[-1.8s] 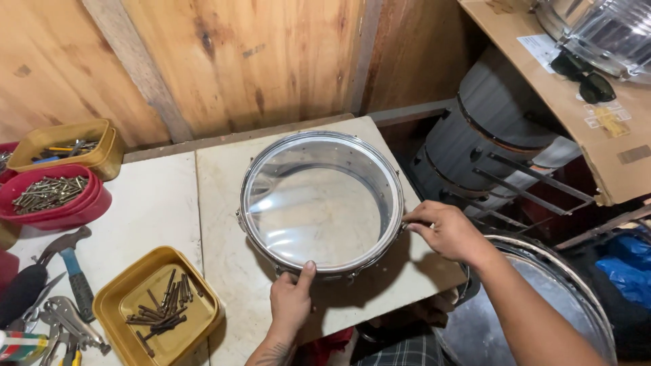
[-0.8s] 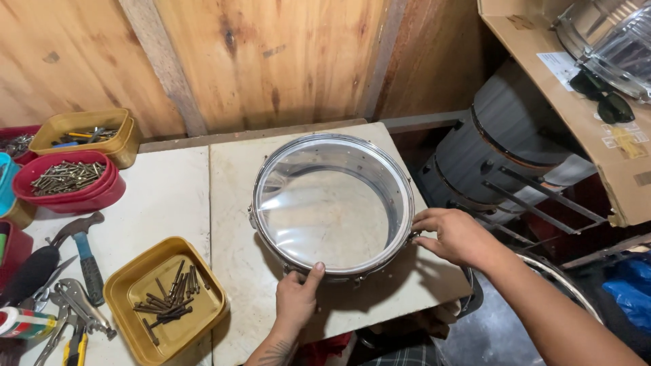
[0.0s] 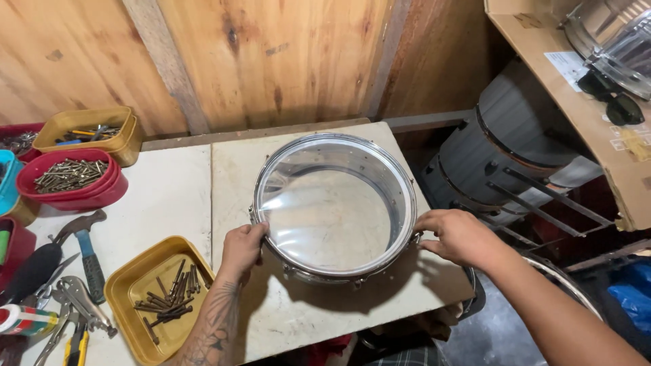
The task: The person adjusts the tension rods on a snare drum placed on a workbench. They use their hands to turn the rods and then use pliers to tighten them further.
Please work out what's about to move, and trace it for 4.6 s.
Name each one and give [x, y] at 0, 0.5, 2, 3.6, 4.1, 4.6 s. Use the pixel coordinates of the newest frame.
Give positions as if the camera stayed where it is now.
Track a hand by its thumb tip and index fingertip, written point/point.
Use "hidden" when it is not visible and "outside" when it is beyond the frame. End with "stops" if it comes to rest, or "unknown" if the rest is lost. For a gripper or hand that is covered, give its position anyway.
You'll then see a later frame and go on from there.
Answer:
left hand: [268, 228]/[265, 242] [266, 229]/[265, 243] [196, 257]/[194, 257] outside outside outside

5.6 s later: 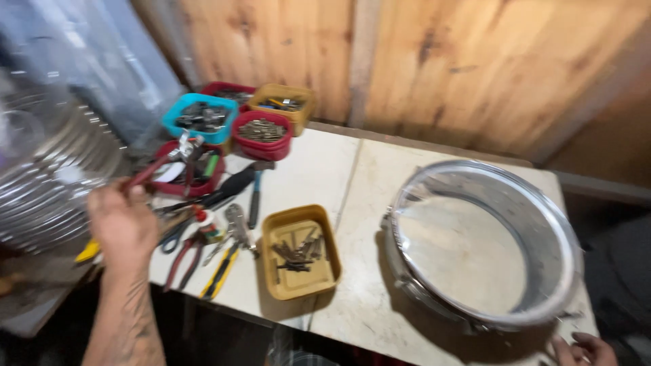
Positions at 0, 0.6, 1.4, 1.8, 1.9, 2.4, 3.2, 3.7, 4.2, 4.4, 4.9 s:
red-handled pliers: [175, 163] outside outside [590, 357] stops
left hand: [137, 189]/[127, 182] outside outside outside outside outside [589, 327]/[583, 323] [595, 313]/[583, 312] [610, 319]/[592, 308] [603, 315]/[588, 312] [604, 343]/[598, 337]
right hand: [560, 339]/[575, 343] outside outside outside outside outside outside outside outside outside outside

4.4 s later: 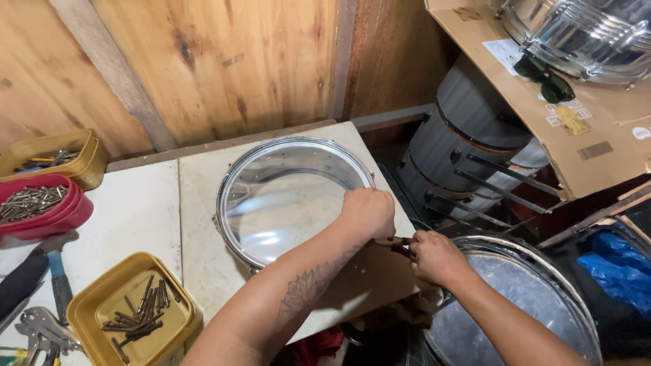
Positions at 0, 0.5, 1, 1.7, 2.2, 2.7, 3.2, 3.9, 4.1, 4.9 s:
red-handled pliers: [400, 244] [403, 244] [401, 245] [402, 244] [402, 245] [416, 261] [401, 251] [407, 261] stops
small metal T-shaped drum key: [381, 224] [381, 224] [381, 224] [381, 224] [381, 224] [381, 224] [381, 224] [380, 220] [383, 219] [355, 285]
left hand: [387, 213]/[381, 215] [397, 231]/[394, 228] [387, 218]/[382, 218] [382, 222]/[373, 221] [394, 229]/[392, 230] [354, 238]/[360, 226] [198, 225]/[197, 215] [219, 232]/[222, 218] [219, 234]/[222, 223] [220, 240]/[223, 231]
right hand: [413, 264]/[417, 255] [416, 266]/[419, 254] [412, 265]/[417, 256] [412, 266]/[416, 257] [415, 266]/[419, 255] [424, 279]/[423, 271] [407, 256]/[413, 245] [376, 222]/[379, 216] [378, 222]/[383, 220] [361, 273]/[359, 276]

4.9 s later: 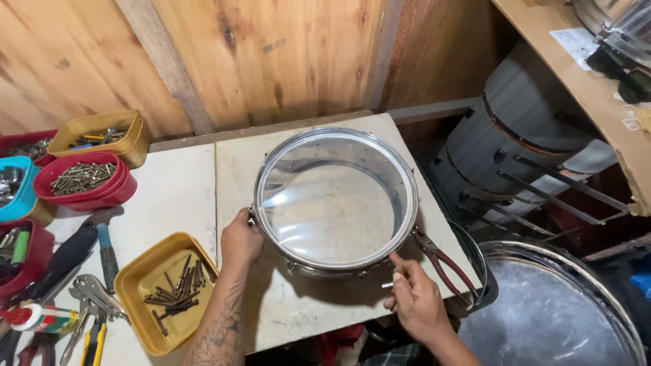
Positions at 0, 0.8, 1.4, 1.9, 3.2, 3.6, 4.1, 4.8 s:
small metal T-shaped drum key: [389, 285] [414, 206] [411, 200] [408, 205] [411, 206] stops
left hand: [255, 227]/[257, 218] [296, 280]/[287, 258] [296, 282]/[287, 261] [297, 281]/[287, 261] [299, 279]/[288, 262] stops
right hand: [396, 273]/[393, 275] [418, 201]/[418, 199] [410, 204]/[410, 198] [418, 208]/[399, 200] [406, 209]/[421, 205] [422, 207]/[412, 191] [408, 188]/[427, 217] [412, 189]/[428, 205]

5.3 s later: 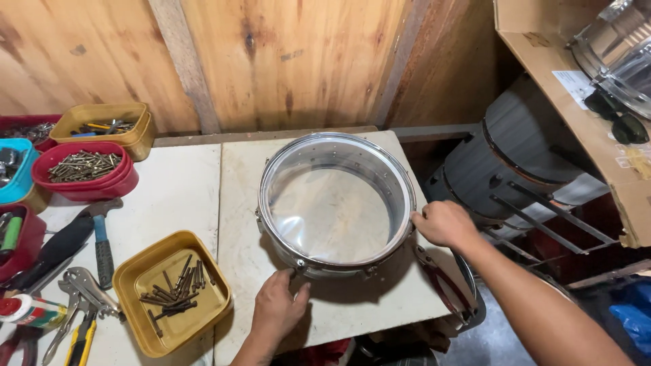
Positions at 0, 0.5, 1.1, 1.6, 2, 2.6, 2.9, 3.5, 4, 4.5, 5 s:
small metal T-shaped drum key: [417, 221] [421, 222] [419, 220] [420, 222] [419, 222] [409, 242] [420, 245] [427, 208] [422, 215] [421, 215] [424, 207]
left hand: [306, 285]/[292, 272] [306, 285]/[293, 273] [306, 286]/[294, 272] [306, 286]/[293, 272] [269, 248]/[257, 229] [259, 229]/[253, 207] [266, 258]/[256, 235] [321, 307]/[305, 274] stops
right hand: [412, 214]/[430, 229] [431, 231]/[415, 210] [414, 207]/[431, 229] [423, 231]/[426, 220] [418, 214]/[428, 230] [422, 233]/[409, 236] [437, 237]/[419, 239] [431, 204]/[423, 202] [436, 220]/[417, 211] [434, 223]/[416, 208] [431, 207]/[416, 195]

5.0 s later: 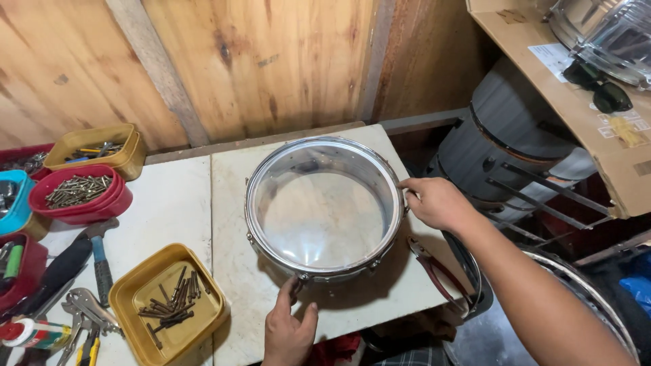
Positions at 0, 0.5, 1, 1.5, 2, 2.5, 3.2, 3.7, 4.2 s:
left hand: [312, 305]/[294, 277] [311, 305]/[294, 278] [312, 305]/[295, 277] [309, 301]/[294, 276] [263, 239]/[264, 264] [264, 238]/[261, 264] [269, 242]/[268, 260] [268, 242]/[268, 259] [264, 239]/[262, 264]
right hand: [412, 197]/[398, 187] [422, 214]/[408, 199] [411, 213]/[413, 199] [422, 201]/[406, 195] [400, 208]/[423, 209] [419, 213]/[411, 192] [412, 195]/[416, 202] [402, 202]/[418, 208] [416, 217]/[406, 193]

